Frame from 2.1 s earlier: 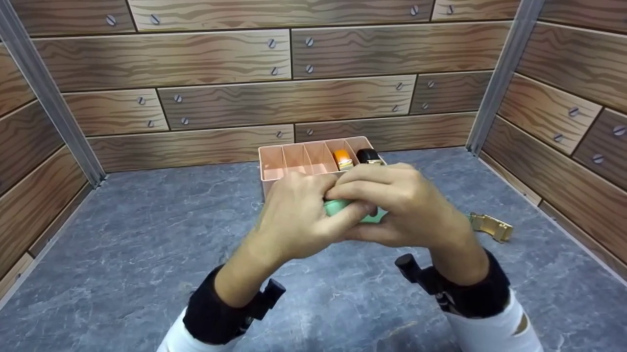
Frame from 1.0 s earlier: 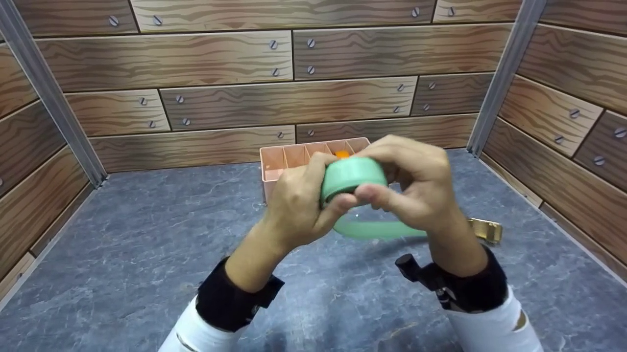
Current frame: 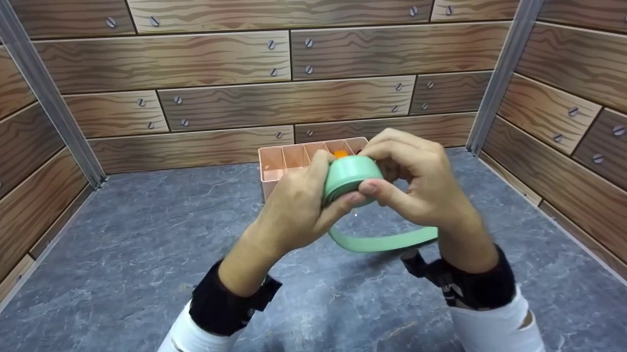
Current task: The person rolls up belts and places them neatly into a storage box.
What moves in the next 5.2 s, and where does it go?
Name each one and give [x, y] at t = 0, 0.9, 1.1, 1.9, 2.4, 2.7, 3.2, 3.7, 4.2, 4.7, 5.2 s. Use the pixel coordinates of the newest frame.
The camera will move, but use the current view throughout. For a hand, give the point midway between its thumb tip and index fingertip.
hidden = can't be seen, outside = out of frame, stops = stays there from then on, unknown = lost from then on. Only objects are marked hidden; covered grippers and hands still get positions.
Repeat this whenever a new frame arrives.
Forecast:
mint green belt with gold buckle: [352, 178] [351, 172] [350, 175] [352, 182] [351, 194] [351, 188] [347, 191] [351, 181] [349, 199] [349, 188] [349, 200]
left hand: [357, 187] [357, 181] [357, 185] [361, 192] [356, 202] [358, 195] [351, 200] [359, 195] [356, 213] [362, 199] [356, 209]
right hand: [366, 179] [368, 182] [367, 190] [367, 195] [362, 207] [363, 199] [357, 204] [366, 196] [364, 214] [367, 199] [362, 216]

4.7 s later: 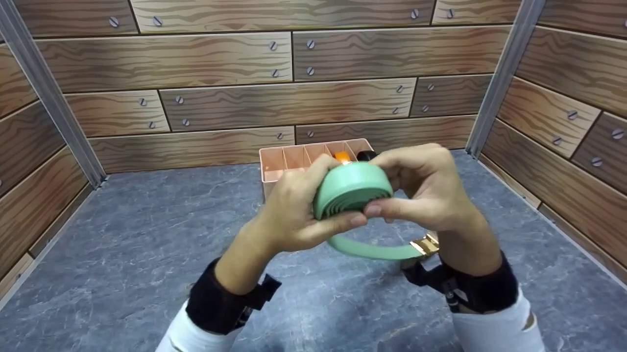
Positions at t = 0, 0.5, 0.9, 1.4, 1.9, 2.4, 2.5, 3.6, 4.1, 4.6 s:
mint green belt with gold buckle: [352, 189] [351, 201] [348, 193] [347, 179] [349, 179] [350, 192] [347, 195] [344, 201] [350, 182] [356, 200]
left hand: [364, 200] [358, 210] [360, 203] [354, 193] [359, 193] [358, 204] [357, 209] [356, 210] [359, 192] [375, 206]
right hand: [369, 200] [364, 217] [364, 208] [361, 196] [366, 187] [364, 198] [365, 204] [361, 208] [363, 180] [379, 187]

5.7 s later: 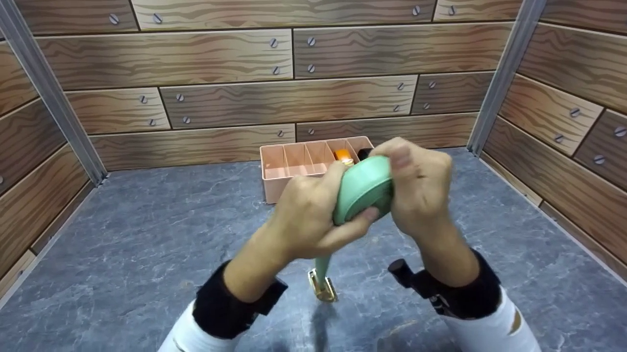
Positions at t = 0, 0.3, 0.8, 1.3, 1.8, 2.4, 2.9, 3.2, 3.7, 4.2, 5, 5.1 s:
mint green belt with gold buckle: [363, 188] [359, 201] [356, 204] [365, 192] [357, 202] [355, 202] [366, 193] [359, 201] [360, 195] [365, 188] [396, 175] [394, 176]
left hand: [373, 203] [375, 209] [372, 207] [375, 201] [374, 208] [370, 209] [376, 205] [376, 206] [372, 203] [378, 198] [402, 217] [403, 215]
right hand: [387, 166] [382, 178] [374, 182] [387, 169] [378, 178] [371, 182] [384, 167] [378, 178] [378, 176] [394, 167] [419, 135] [412, 136]

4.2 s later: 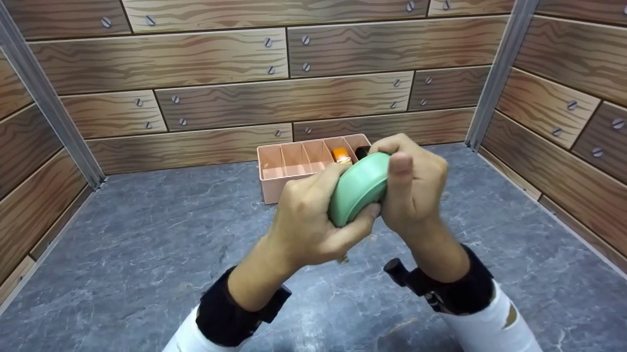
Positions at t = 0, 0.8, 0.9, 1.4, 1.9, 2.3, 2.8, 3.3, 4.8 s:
mint green belt with gold buckle: [360, 187] [391, 173] [389, 174] [374, 178] [347, 151] [349, 151] [332, 127] [312, 124] hidden
left hand: [373, 197] [398, 215] [398, 214] [386, 196] [361, 164] [362, 164] [348, 158] [307, 135] [309, 161]
right hand: [388, 166] [413, 132] [407, 133] [383, 133] [355, 153] [354, 149] [335, 121] [317, 120] [322, 159]

